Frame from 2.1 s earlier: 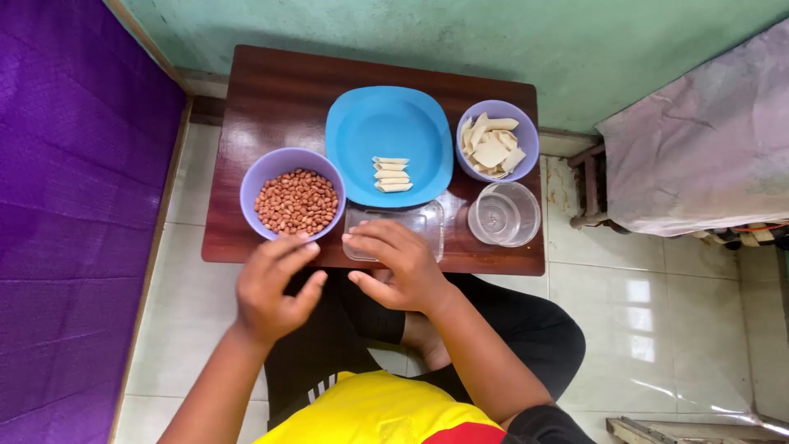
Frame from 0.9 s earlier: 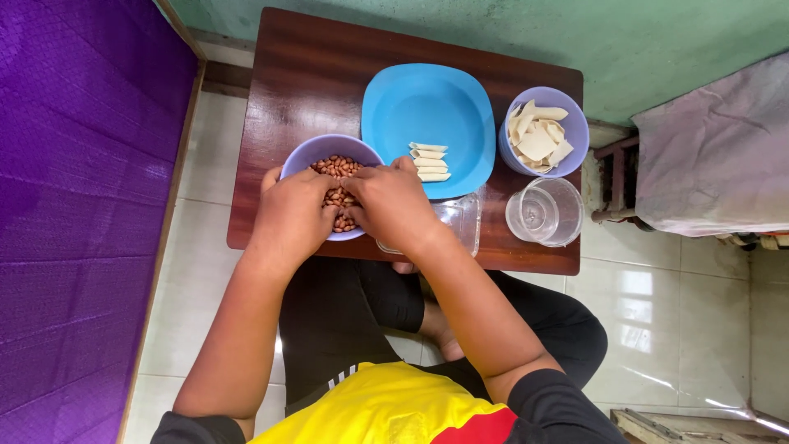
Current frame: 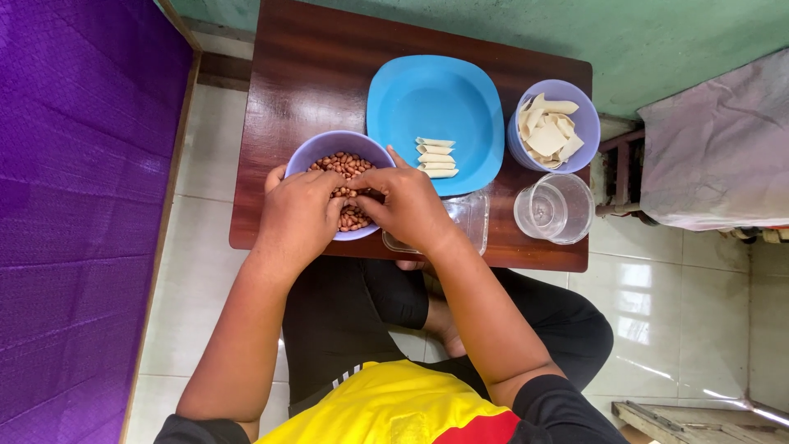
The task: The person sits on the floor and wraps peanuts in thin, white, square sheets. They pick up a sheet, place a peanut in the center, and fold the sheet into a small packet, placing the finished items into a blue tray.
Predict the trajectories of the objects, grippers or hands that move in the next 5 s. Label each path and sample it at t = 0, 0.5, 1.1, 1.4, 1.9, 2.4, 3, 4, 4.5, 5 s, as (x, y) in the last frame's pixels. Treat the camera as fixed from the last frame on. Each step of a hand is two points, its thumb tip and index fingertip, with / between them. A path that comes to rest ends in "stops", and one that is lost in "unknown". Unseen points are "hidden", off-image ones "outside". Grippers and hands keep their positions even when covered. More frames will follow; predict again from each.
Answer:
left hand: (340, 204)/(342, 190) (342, 205)/(345, 191) (348, 203)/(350, 191) (349, 196)/(350, 188) (332, 197)/(356, 178) (332, 198)/(353, 154) (335, 197)/(355, 164) (337, 198)/(353, 176) (332, 200)/(352, 149) (338, 198)/(351, 157)
right hand: (361, 200)/(353, 185) (358, 202)/(355, 189) (362, 205)/(361, 190) (375, 216)/(371, 211) (358, 227)/(357, 223) (364, 202)/(350, 171) (389, 199)/(381, 195) (376, 201)/(363, 191) (377, 196)/(362, 174) (372, 195)/(362, 181)

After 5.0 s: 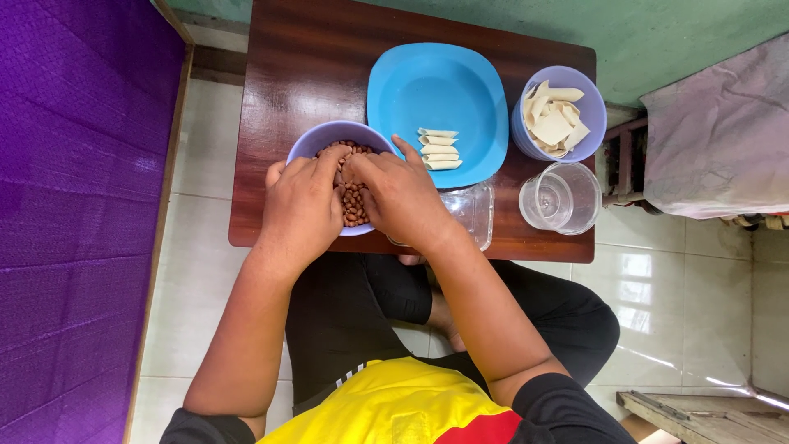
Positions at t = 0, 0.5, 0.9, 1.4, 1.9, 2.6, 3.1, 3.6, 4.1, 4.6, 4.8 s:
left hand: (332, 194)/(344, 153) (327, 196)/(347, 154) (326, 196)/(346, 153) (328, 197)/(344, 144) (328, 198)/(345, 147) (340, 201)/(347, 172) (338, 200)/(344, 175) (337, 198)/(343, 183) (347, 197)/(349, 188) (479, 214)/(489, 207) (510, 201)/(519, 195)
right hand: (367, 191)/(356, 177) (370, 193)/(353, 178) (369, 195)/(353, 181) (365, 197)/(357, 181) (362, 201)/(352, 180) (362, 197)/(342, 177) (361, 197)/(338, 178) (356, 193)/(340, 183) (404, 228)/(405, 228) (547, 233)/(550, 230) (592, 212)/(597, 210)

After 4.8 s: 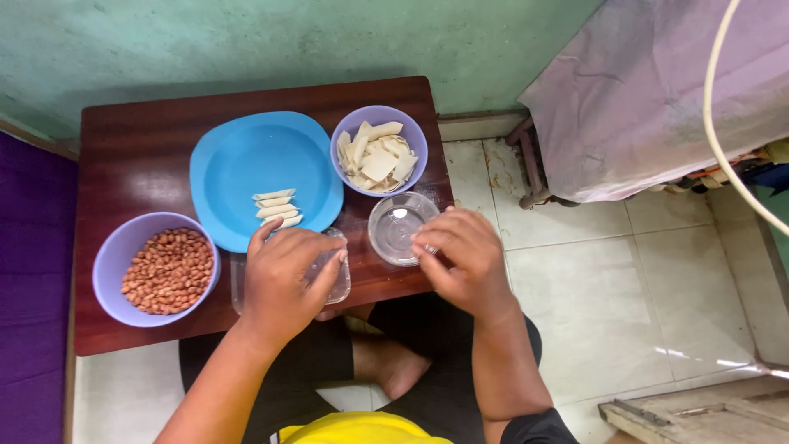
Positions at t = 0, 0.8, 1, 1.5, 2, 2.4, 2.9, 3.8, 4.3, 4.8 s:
thin white square wrapper sheet: hidden hidden hidden hidden hidden (346, 154) (375, 177) (367, 339) (342, 350) (336, 337)
left hand: (338, 253)/(341, 245) (405, 201)/(398, 184) (416, 195)/(410, 173) (405, 205)/(411, 187) (333, 159)/(336, 145) (337, 163)/(335, 151) (357, 174)/(347, 174) (346, 336)/(355, 325) (326, 331)/(330, 317) (315, 326)/(326, 310)
right hand: (411, 244)/(413, 241) (419, 209)/(422, 157) (418, 212)/(421, 157) (420, 211)/(424, 156) (412, 213)/(410, 165) (388, 212)/(387, 173) (425, 231)/(428, 194) (368, 334)/(375, 344) (354, 356)/(354, 378) (346, 355)/(355, 352)

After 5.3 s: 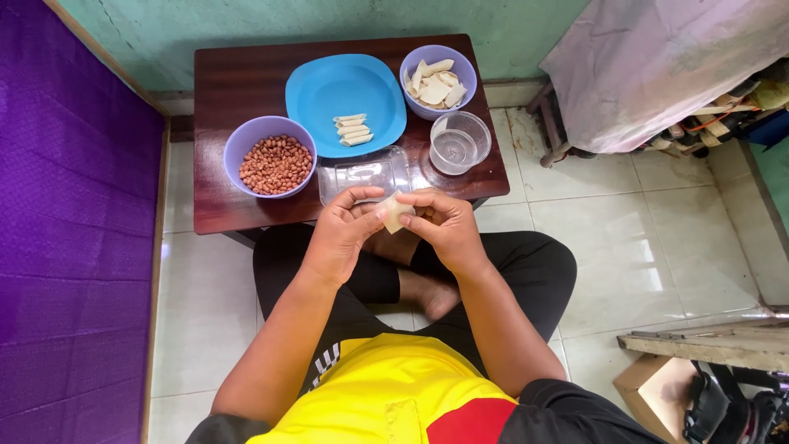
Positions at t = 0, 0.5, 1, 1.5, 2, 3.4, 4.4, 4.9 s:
left hand: (384, 213)/(378, 191) (385, 212)/(378, 188) (388, 220)/(379, 191) (379, 211)/(372, 189) (378, 212)/(367, 203) (376, 206)/(375, 190) (388, 220)/(376, 210) (381, 208)/(371, 201)
right hand: (397, 219)/(396, 195) (397, 215)/(394, 188) (401, 216)/(397, 188) (403, 216)/(398, 191) (396, 207)/(395, 184) (404, 205)/(405, 179) (397, 204)/(394, 205) (400, 203)/(400, 210)

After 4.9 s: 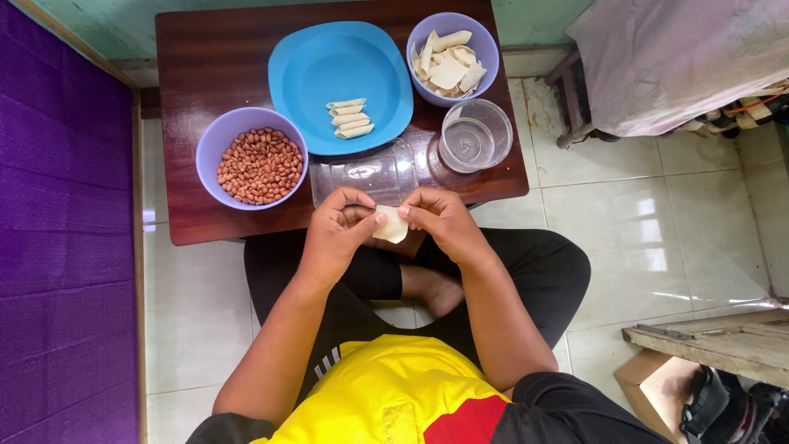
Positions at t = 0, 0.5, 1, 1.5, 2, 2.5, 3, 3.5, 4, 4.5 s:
thin white square wrapper sheet: (391, 224) (392, 213) (395, 217) (395, 219) (381, 202) (377, 190) stops
left hand: (380, 215)/(369, 205) (390, 228)/(377, 194) (396, 237)/(385, 192) (386, 230)/(379, 194) (366, 208)/(359, 179) (368, 194)/(371, 180) (374, 194)/(373, 176) (377, 191)/(372, 181) (374, 192)/(371, 183) (376, 190)/(360, 196)
right hand: (401, 212)/(401, 219) (404, 205)/(403, 210) (401, 208)/(401, 211) (402, 208)/(399, 212) (394, 200)/(393, 203) (388, 188)/(395, 189) stops

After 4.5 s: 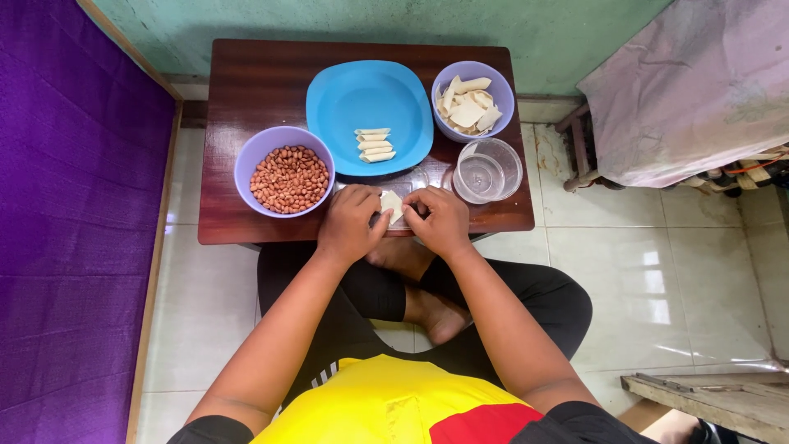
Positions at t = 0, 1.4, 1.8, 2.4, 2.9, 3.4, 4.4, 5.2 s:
left hand: (391, 208)/(376, 212) (388, 210)/(380, 206) (387, 210)/(376, 213) (389, 215)/(381, 213) (389, 215)/(389, 203) (376, 210)/(381, 206) stops

